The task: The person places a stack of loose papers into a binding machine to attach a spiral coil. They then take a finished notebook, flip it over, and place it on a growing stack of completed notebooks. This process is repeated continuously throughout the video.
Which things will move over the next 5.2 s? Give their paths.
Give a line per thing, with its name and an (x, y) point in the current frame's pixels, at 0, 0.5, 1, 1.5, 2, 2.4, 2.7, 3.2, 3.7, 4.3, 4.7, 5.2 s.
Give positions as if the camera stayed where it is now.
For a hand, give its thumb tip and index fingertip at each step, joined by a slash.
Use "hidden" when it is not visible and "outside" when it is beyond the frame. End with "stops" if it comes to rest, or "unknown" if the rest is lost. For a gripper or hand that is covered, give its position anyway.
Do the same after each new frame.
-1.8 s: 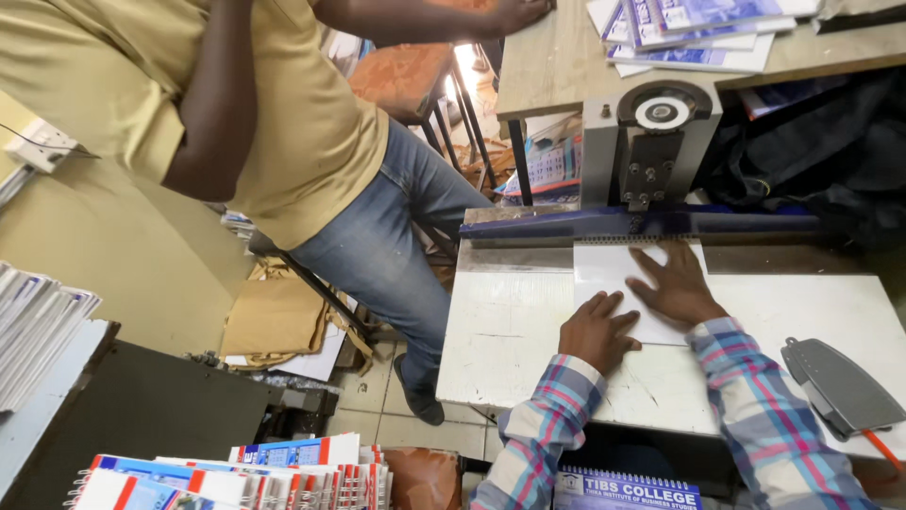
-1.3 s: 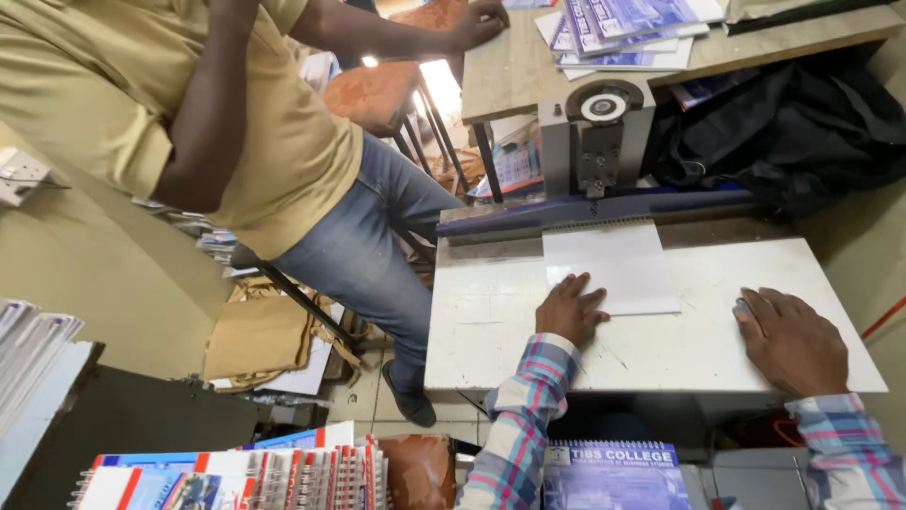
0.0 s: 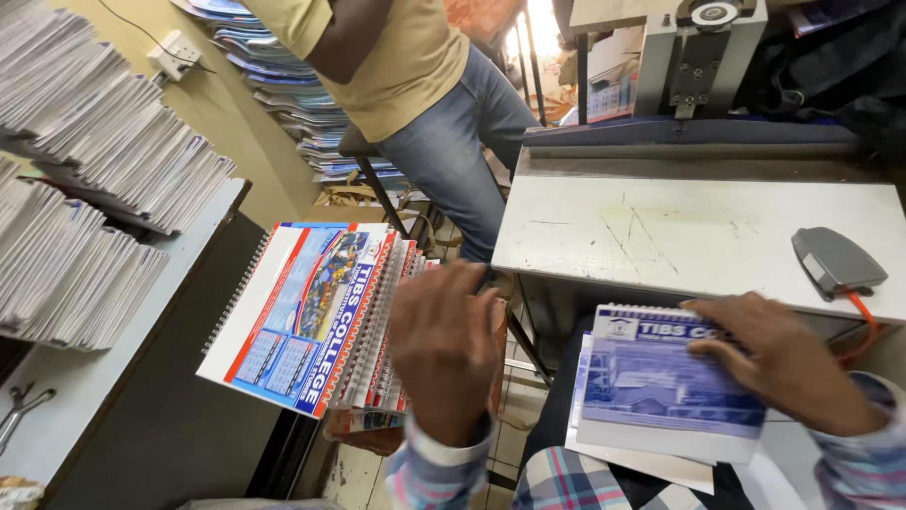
spiral-bound desk calendar: (671, 385) (639, 414) stops
spiral-bound desk calendar: (300, 317) (442, 301) (691, 275) (679, 268) (685, 214) (680, 219) (677, 223) (680, 206) (676, 209) (694, 231) (667, 376) (617, 343)
left hand: (499, 297)/(477, 276) (493, 384)/(474, 360) (643, 222)/(642, 222) (658, 205)/(665, 199) (681, 175)/(673, 141) (677, 182)/(651, 159) (667, 252)/(669, 228) (666, 243)/(668, 223) (662, 242)/(662, 224) (590, 166)/(584, 191) (618, 372)/(634, 363) (367, 338)/(346, 320)
right hand: (704, 366)/(693, 314) (550, 360)/(554, 328) (723, 226)/(721, 204) (695, 205)/(697, 205) (687, 179)/(692, 164) (677, 184)/(691, 164) (672, 186)/(688, 165) (811, 281)/(823, 254) (805, 274)/(826, 248) (762, 251)/(758, 241) (728, 311)/(732, 315) (626, 397)/(624, 345)

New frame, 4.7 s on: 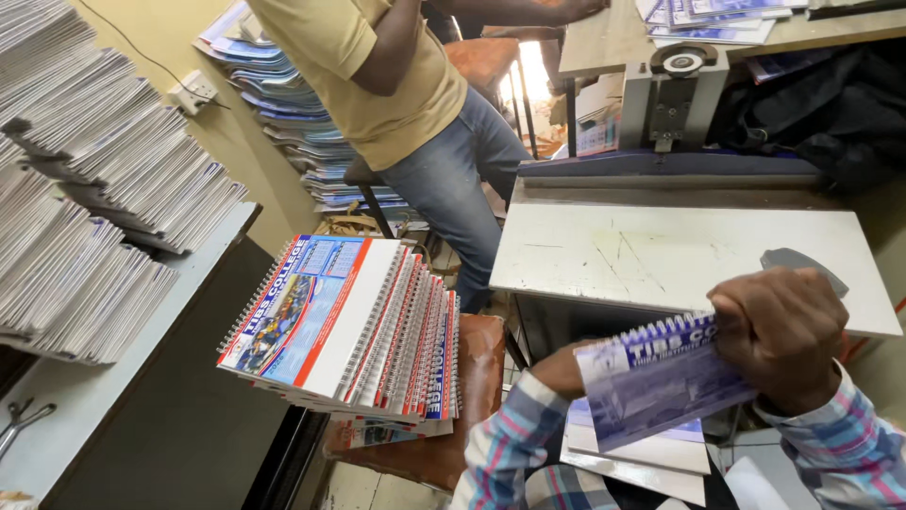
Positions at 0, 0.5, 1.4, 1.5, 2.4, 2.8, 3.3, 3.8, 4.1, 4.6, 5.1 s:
spiral-bound desk calendar: (665, 380) (614, 357) (627, 388) (632, 408) (621, 410) (635, 429) (626, 416) stops
spiral-bound desk calendar: (311, 312) (311, 312) (311, 312) (311, 312) (311, 312) (311, 312) (311, 312) (359, 329) (576, 209) (647, 248) (664, 258)
left hand: (619, 377)/(633, 368) (385, 337)/(366, 319) (587, 333)/(567, 334) (585, 342)/(567, 338) (531, 328)/(540, 313) (563, 351)/(560, 352) (428, 340)/(394, 314) (389, 385)/(389, 377) (449, 309)/(429, 300) (618, 241)/(619, 219) (630, 245)/(633, 244)
right hand: (720, 305)/(723, 311) (626, 408)/(622, 358) (702, 449)/(666, 412) (701, 463)/(670, 431) (742, 493)/(739, 479) (695, 479)/(684, 459) (726, 453)/(736, 428) (601, 436)/(580, 401) (672, 294)/(657, 233) (665, 234)/(664, 230) (702, 255)/(696, 243)

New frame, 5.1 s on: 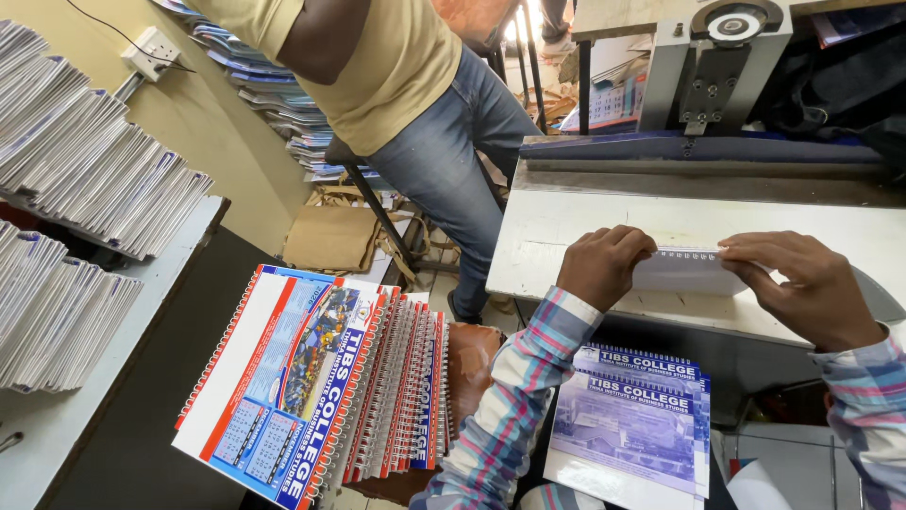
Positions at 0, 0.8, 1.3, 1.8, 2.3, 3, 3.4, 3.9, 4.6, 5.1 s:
spiral-bound desk calendar: (682, 272) (681, 254) (685, 218) (681, 230) (692, 213) (687, 208) (702, 195) (641, 459) (633, 455) (633, 455)
spiral-bound desk calendar: (280, 382) (280, 382) (280, 382) (280, 382) (280, 382) (280, 382) (280, 382) (280, 382) (528, 328) (681, 289)
left hand: (644, 259)/(648, 259) (641, 210)/(661, 195) (669, 199)/(666, 167) (679, 221)/(662, 183) (676, 259)/(676, 238) (673, 257)/(671, 238) (606, 141)/(593, 158) (400, 387)/(347, 371) (554, 433)/(551, 430) (660, 233)/(670, 224)
right hand: (730, 276)/(724, 262) (704, 205)/(700, 207) (689, 200)/(709, 176) (687, 201)/(708, 181) (794, 270)/(808, 257) (815, 290)/(837, 261) (738, 303)/(764, 266) (643, 413)/(630, 379) (608, 380)/(594, 362) (693, 225)/(702, 233)

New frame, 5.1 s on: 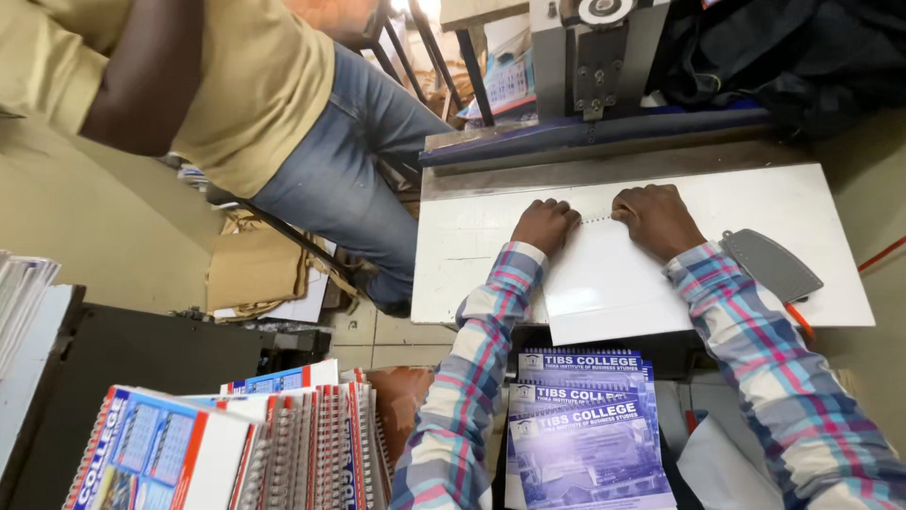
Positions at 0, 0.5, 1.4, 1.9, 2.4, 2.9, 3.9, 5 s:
spiral-bound desk calendar: (612, 278) (620, 296) (603, 205) (608, 201) (605, 199) (611, 188) (596, 450) (588, 444)
spiral-bound desk calendar: (163, 456) (163, 456) (163, 456) (163, 456) (163, 456) (163, 456) (221, 458) (477, 319)
left hand: (581, 224)/(589, 211) (566, 243)/(567, 241) (583, 184)/(571, 160) (603, 262)/(601, 227) (598, 254)/(604, 233) (589, 227)/(601, 207) outside (349, 493)/(312, 483)
right hand: (610, 211)/(621, 218) (627, 231)/(631, 237) (596, 185)/(609, 164) (591, 186)/(603, 163) (738, 257)/(739, 230) (722, 273)/(740, 227) (570, 452)/(537, 398) (594, 427)/(579, 384)

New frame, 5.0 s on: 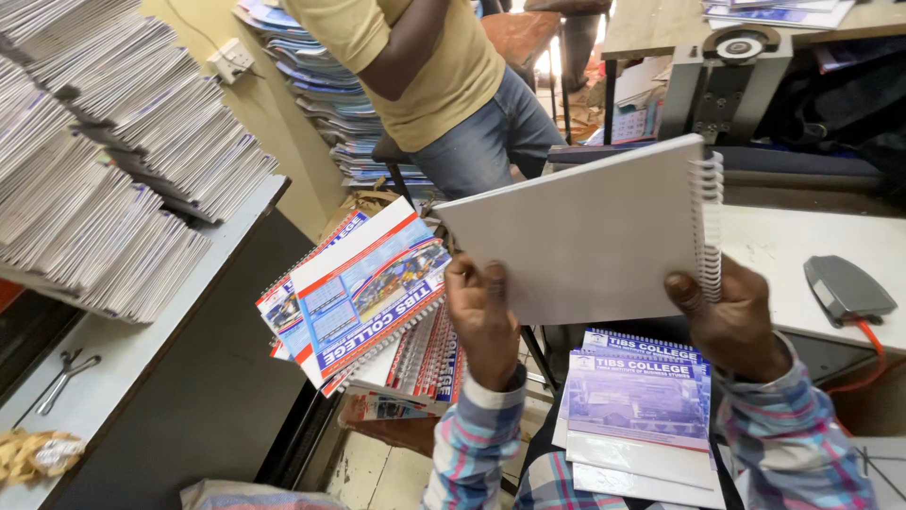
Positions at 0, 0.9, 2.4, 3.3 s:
spiral-bound desk calendar: (587, 238) (686, 264) (685, 234) (695, 229)
left hand: (497, 279)/(470, 273) (659, 236)/(661, 237) (684, 264)/(681, 234) (682, 262)/(683, 245)
right hand: (672, 290)/(664, 273) (724, 250)/(720, 243) (692, 202)/(707, 195) (823, 285)/(831, 276)

